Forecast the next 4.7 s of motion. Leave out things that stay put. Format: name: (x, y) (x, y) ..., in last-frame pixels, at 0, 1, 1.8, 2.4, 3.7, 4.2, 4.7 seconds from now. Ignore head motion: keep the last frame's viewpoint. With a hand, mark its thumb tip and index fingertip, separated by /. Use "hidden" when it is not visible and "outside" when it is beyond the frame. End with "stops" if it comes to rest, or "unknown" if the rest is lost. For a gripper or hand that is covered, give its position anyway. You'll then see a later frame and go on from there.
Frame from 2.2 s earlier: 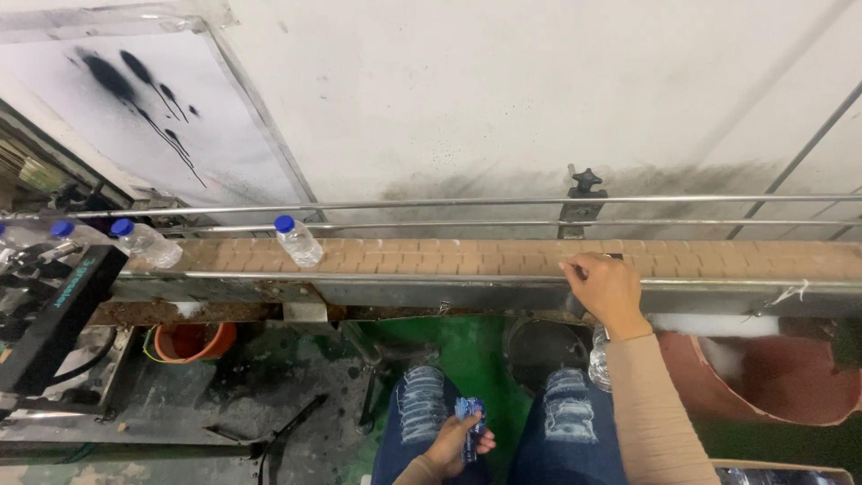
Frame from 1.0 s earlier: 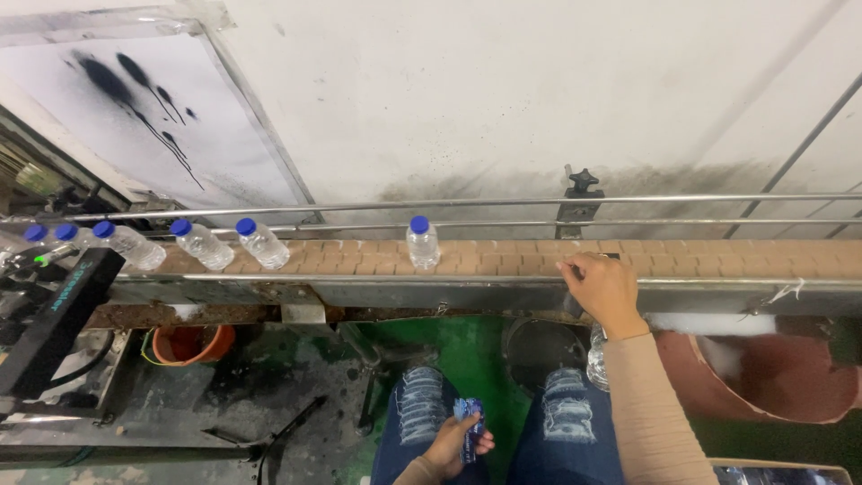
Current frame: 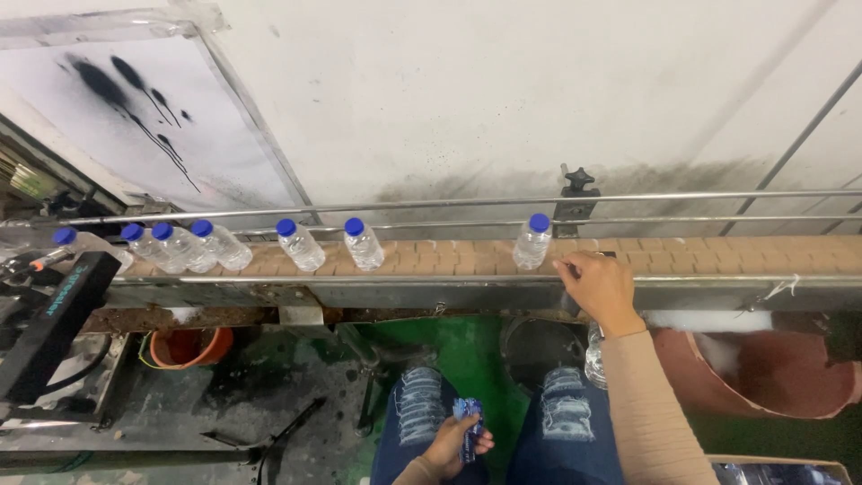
bundle of blue label sleeves: (469, 423) (463, 425) (464, 417) (449, 415) (447, 415) (447, 417) (462, 426)
blue label sleeve: hidden (460, 352) (549, 243) (810, 233) (810, 233) (810, 233) hidden
blue label sleeve: hidden hidden hidden (439, 387) (589, 227) stops
blue label sleeve: hidden hidden hidden hidden hidden (451, 399) (430, 232)
left hand: (478, 414)/(483, 419) (459, 400)/(481, 412) (475, 413)/(476, 415) (453, 403)/(460, 401) (459, 405)/(464, 407) (449, 404)/(458, 401) (471, 418)/(482, 409)
right hand: (557, 264)/(566, 272) (463, 343)/(462, 346) (545, 270)/(549, 220) (452, 385)/(450, 393) (457, 409)/(459, 386) (452, 411)/(457, 413) (427, 241)/(424, 238)

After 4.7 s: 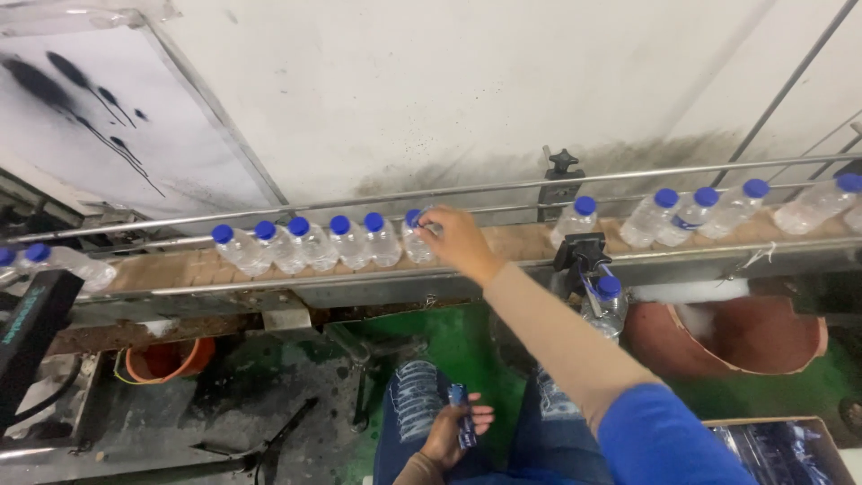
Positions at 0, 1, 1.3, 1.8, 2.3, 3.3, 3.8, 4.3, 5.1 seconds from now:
bundle of blue label sleeves: (462, 415) (447, 410) (456, 413) (471, 416) (456, 406) (463, 412) (464, 407) (443, 407) (463, 409)
blue label sleeve: (427, 225) (566, 231) (566, 231) (566, 231) (566, 231) (566, 231) hidden hidden hidden
blue label sleeve: hidden hidden (466, 356) (521, 221) (568, 221) (737, 217) (737, 217) (737, 217) hidden
blue label sleeve: hidden hidden hidden hidden hidden (450, 226) (490, 225) (805, 212) (805, 212)
blue label sleeve: hidden hidden hidden hidden hidden hidden hidden (449, 395) (494, 225)
left hand: (471, 406)/(480, 396) (449, 392)/(463, 397) (448, 391)/(466, 396) (478, 407)/(488, 400) (470, 402)/(467, 401) (466, 400)/(476, 391) (474, 402)/(480, 405) (449, 394)/(453, 393) (470, 402)/(478, 399)
right hand: (416, 233)/(413, 230) (460, 403)/(461, 400) (459, 349)/(455, 349) (525, 226)/(501, 208) (533, 213)/(540, 186) (433, 229)/(432, 225) (493, 234)/(485, 222) (451, 401)/(456, 397) (496, 225)/(485, 212)

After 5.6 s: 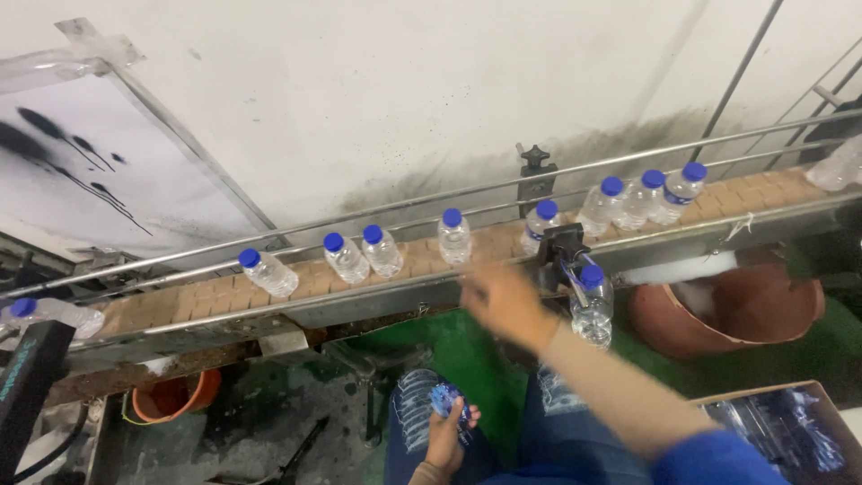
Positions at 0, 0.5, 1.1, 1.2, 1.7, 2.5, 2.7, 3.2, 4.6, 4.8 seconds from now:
bundle of blue label sleeves: (450, 407) (458, 416) (467, 413) (465, 413) (449, 409) (461, 417) (467, 415) (460, 404) (470, 413) (457, 413)
blue label sleeve: hidden (438, 326) (497, 225) (510, 230) (680, 196) (680, 196) (680, 196) (680, 196) hidden hidden
blue label sleeve: hidden hidden hidden hidden hidden (547, 203) (568, 188) (618, 206) (800, 170) (800, 170)
blue label sleeve: hidden hidden hidden hidden hidden hidden hidden hidden (513, 217) (535, 212)
left hand: (460, 398)/(461, 402) (449, 394)/(469, 397) (476, 404)/(485, 406) (474, 402)/(482, 406) (445, 393)/(462, 397) (460, 401)/(478, 396) (469, 402)/(485, 395) (468, 399)/(472, 403) (476, 404)/(481, 404) (466, 400)/(468, 407)
right hand: (461, 297)/(457, 278) (444, 330)/(445, 334) (504, 228)/(493, 212) (514, 232)/(497, 203) (459, 400)/(463, 401) (533, 231)/(529, 232) (564, 195)/(570, 192) (616, 223)/(608, 172) (520, 223)/(510, 213) (506, 236)/(509, 190)

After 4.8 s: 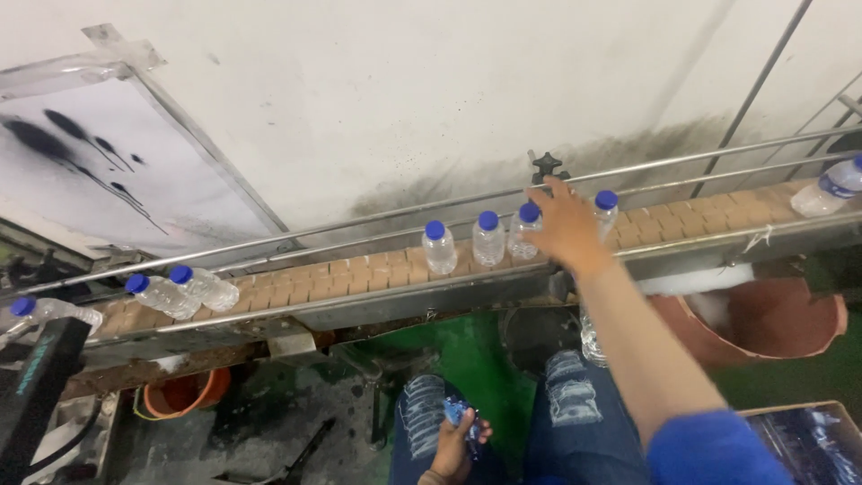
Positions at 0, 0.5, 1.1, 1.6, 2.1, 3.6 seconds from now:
bundle of blue label sleeves: (463, 420) (456, 420) (472, 427) (481, 431) (461, 429) (454, 417)
blue label sleeve: (546, 228) (635, 217) (635, 217) (635, 217) (635, 217) hidden
blue label sleeve: hidden (460, 409) (554, 208) (609, 221) (669, 215) hidden
blue label sleeve: hidden hidden hidden hidden (462, 418) (555, 237)
left hand: (473, 408)/(475, 416) (459, 406)/(467, 406) (475, 417)/(487, 416) (489, 422)/(495, 412) (469, 408)/(480, 411) (467, 404)/(462, 399)
right hand: (517, 245)/(520, 199) (462, 409)/(468, 412) (552, 213)/(559, 193) (602, 236)/(596, 187) (462, 420)/(466, 417) (460, 398)/(456, 364)

